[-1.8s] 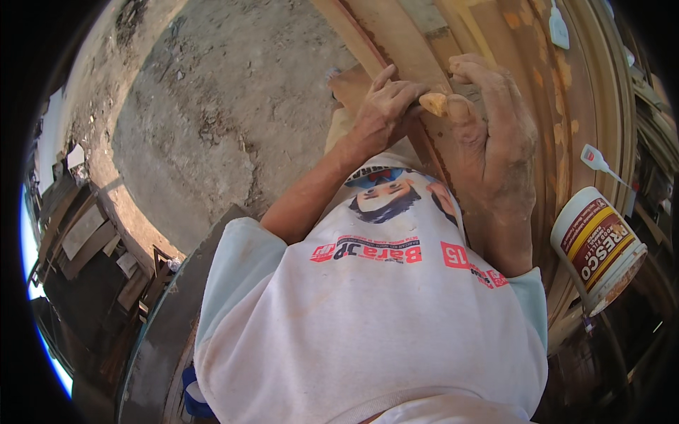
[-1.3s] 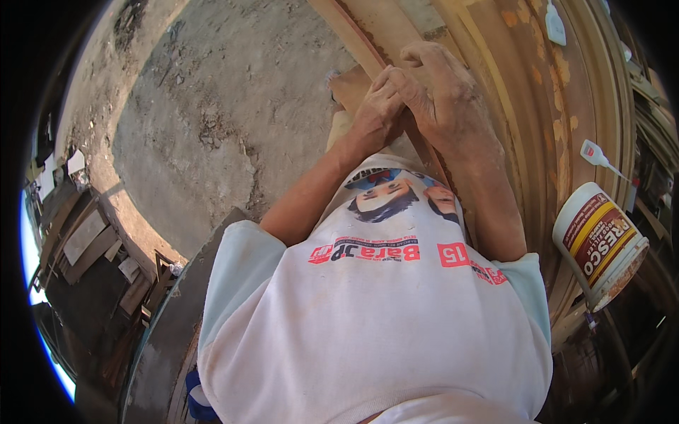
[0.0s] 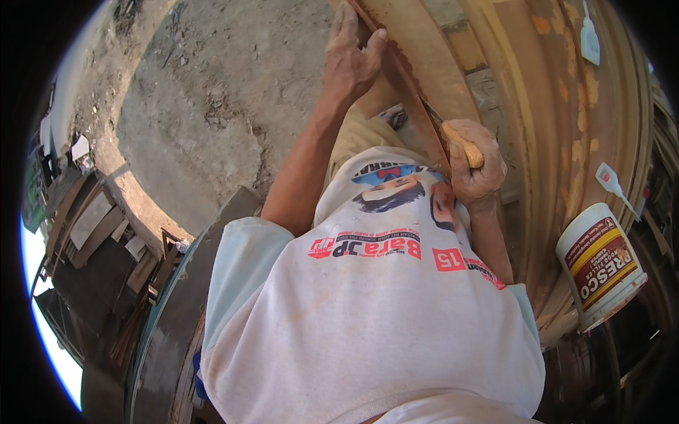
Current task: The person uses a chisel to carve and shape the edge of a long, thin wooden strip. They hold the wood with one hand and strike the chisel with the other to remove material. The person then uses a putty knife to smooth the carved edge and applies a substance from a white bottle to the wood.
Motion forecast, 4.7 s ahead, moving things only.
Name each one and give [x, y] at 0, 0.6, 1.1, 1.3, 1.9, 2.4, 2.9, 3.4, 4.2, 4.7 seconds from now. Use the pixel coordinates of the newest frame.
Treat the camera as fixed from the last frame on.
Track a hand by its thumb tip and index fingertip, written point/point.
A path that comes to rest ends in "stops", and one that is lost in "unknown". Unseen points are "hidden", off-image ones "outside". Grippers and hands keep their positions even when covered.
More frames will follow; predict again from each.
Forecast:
putty knife with yellow wooden handle: [450, 132] [446, 133] [451, 98] [446, 82] [431, 81] [425, 84] [431, 103] [437, 126] [431, 104] [438, 126]
left hand: [382, 30]/[341, 2] [381, 30]/[343, 1] [383, 28]/[344, 1] [382, 32]/[342, 1] [427, 94]/[431, 73] [421, 95]/[428, 78] [415, 95]/[426, 68] [382, 25]/[325, 0] [377, 25]/[347, 5] [382, 24]/[349, 3]
right hand: [447, 140]/[463, 127] [438, 138]/[452, 122] [437, 92]/[451, 80] [428, 80]/[441, 69] [462, 63]/[467, 20] [382, 48]/[389, 37] [391, 69]/[407, 53] [425, 136]/[440, 123] [409, 105]/[426, 90] [425, 129]/[437, 112]

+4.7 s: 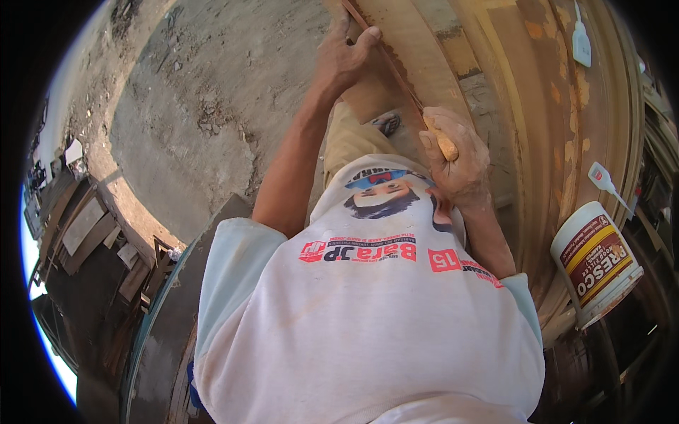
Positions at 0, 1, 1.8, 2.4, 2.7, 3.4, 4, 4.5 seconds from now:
putty knife with yellow wooden handle: [435, 131] [507, 130] [438, 69] [437, 64] [417, 65] [416, 73] [414, 81] [439, 117]
left hand: [381, 30]/[348, 8] [372, 28]/[335, 12] [379, 30]/[339, 16] [420, 88]/[423, 59] [411, 80]/[414, 62] [411, 93]/[415, 72] [390, 72]/[384, 31] [378, 33]/[344, 10]
right hand: [422, 134]/[435, 117] [521, 141]/[517, 119] [418, 56]/[423, 63] [408, 53]/[418, 44] [427, 43]/[432, 10] [335, 40]/outside [401, 86]/[416, 65] [424, 123]/[447, 104]

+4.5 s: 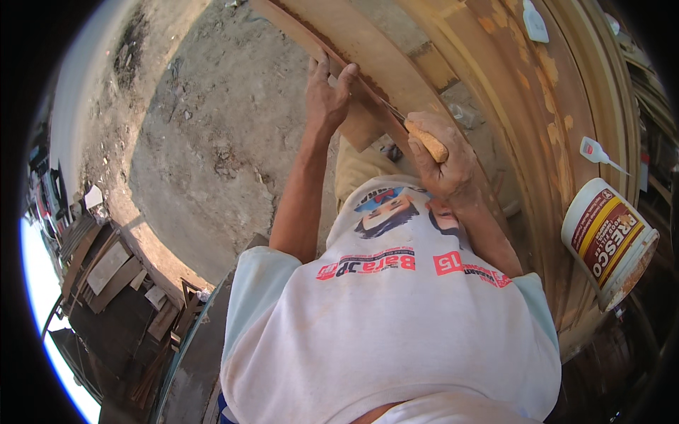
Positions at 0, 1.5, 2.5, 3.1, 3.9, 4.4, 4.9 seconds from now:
putty knife with yellow wooden handle: [416, 131] hidden [429, 114] [401, 98] [392, 92] [387, 88] [381, 97]
left hand: [356, 66]/[324, 49] [381, 85]/[383, 68] [367, 87]/[360, 63] [363, 92]/[365, 64] [389, 104]/[389, 88] [386, 101]/[386, 73] [363, 91]/[352, 57]
right hand: [406, 140]/[420, 118] [323, 50]/[339, 40] [439, 131]/[448, 119] [409, 98]/[418, 95] [306, 52]/[326, 35] [375, 101]/[384, 79] [374, 107]/[378, 79]

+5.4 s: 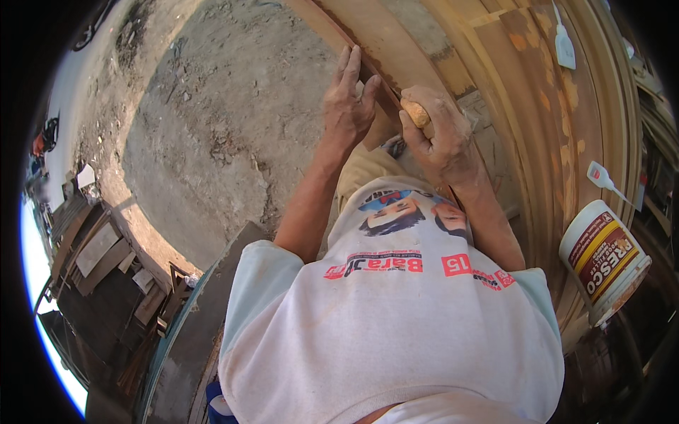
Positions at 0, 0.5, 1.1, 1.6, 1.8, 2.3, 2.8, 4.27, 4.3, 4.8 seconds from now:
putty knife with yellow wooden handle: [411, 109] [421, 123] [407, 66] [407, 69] [416, 71] [438, 76] [458, 93] hidden hidden [391, 76]
left hand: [376, 78]/[356, 47] [377, 76]/[357, 47] [379, 79]/[359, 47] [406, 81]/[401, 60] [392, 85]/[390, 69] [393, 75]/[398, 66] [383, 85]/[367, 55] [400, 84]/[401, 68] [401, 83]/[401, 67] [395, 88]/[394, 70]
right hand: [404, 115]/[411, 93] [415, 133]/[426, 113] [395, 66]/[407, 56] [384, 35]/[397, 15] [325, 11]/outside [433, 92]/[438, 72] [455, 103]/[460, 88] [368, 14]/[380, 9] [366, 15]/[378, 12] [390, 12]/[396, 9]

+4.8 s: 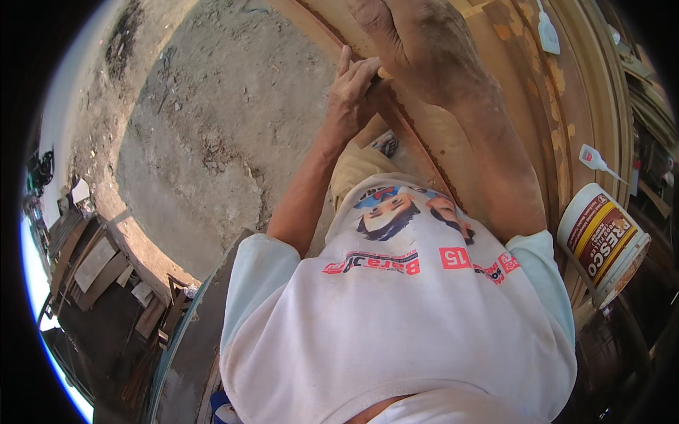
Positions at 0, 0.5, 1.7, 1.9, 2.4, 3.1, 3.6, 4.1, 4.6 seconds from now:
putty knife with yellow wooden handle: [382, 72] [385, 74] [439, 64] [424, 80] [404, 81] hidden hidden [392, 78] [404, 103]
left hand: [387, 84]/[386, 67] [388, 84]/[390, 64] [359, 75]/[349, 44] [359, 75]/[348, 43] [363, 77]/[349, 42] [393, 90]/[394, 71] [385, 95]/[386, 71] [386, 90]/[385, 55] [363, 59]/[326, 35]
right hand: [381, 7]/[386, 4] [367, 36]/[378, 28] [439, 77]/[452, 61] [413, 84]/[436, 72] [388, 79]/[408, 71] [331, 42]/[356, 29] [295, 63]/[319, 45] [382, 84]/[389, 63] [399, 111]/[408, 90]

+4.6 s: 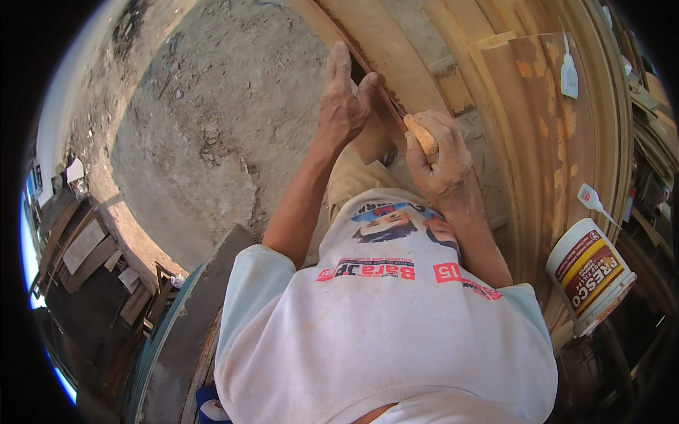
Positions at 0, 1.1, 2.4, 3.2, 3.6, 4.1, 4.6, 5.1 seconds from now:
putty knife with yellow wooden handle: [415, 129] [429, 140] [424, 90] [391, 79] hidden hidden hidden [397, 77]
left hand: [376, 76]/[341, 46] [376, 74]/[341, 44] [373, 72]/[342, 43] [394, 92]/[398, 72] [402, 92]/[405, 68] [392, 95]/[390, 65] [405, 90]/[408, 74] [407, 84]/[401, 77]
right hand: [409, 137]/[421, 117] [425, 144]/[434, 130] [412, 85]/[423, 83] [362, 66]/[386, 32] [333, 33]/[357, 1] [361, 37]/[377, 31] [362, 42]/[371, 36] [357, 12]/outside

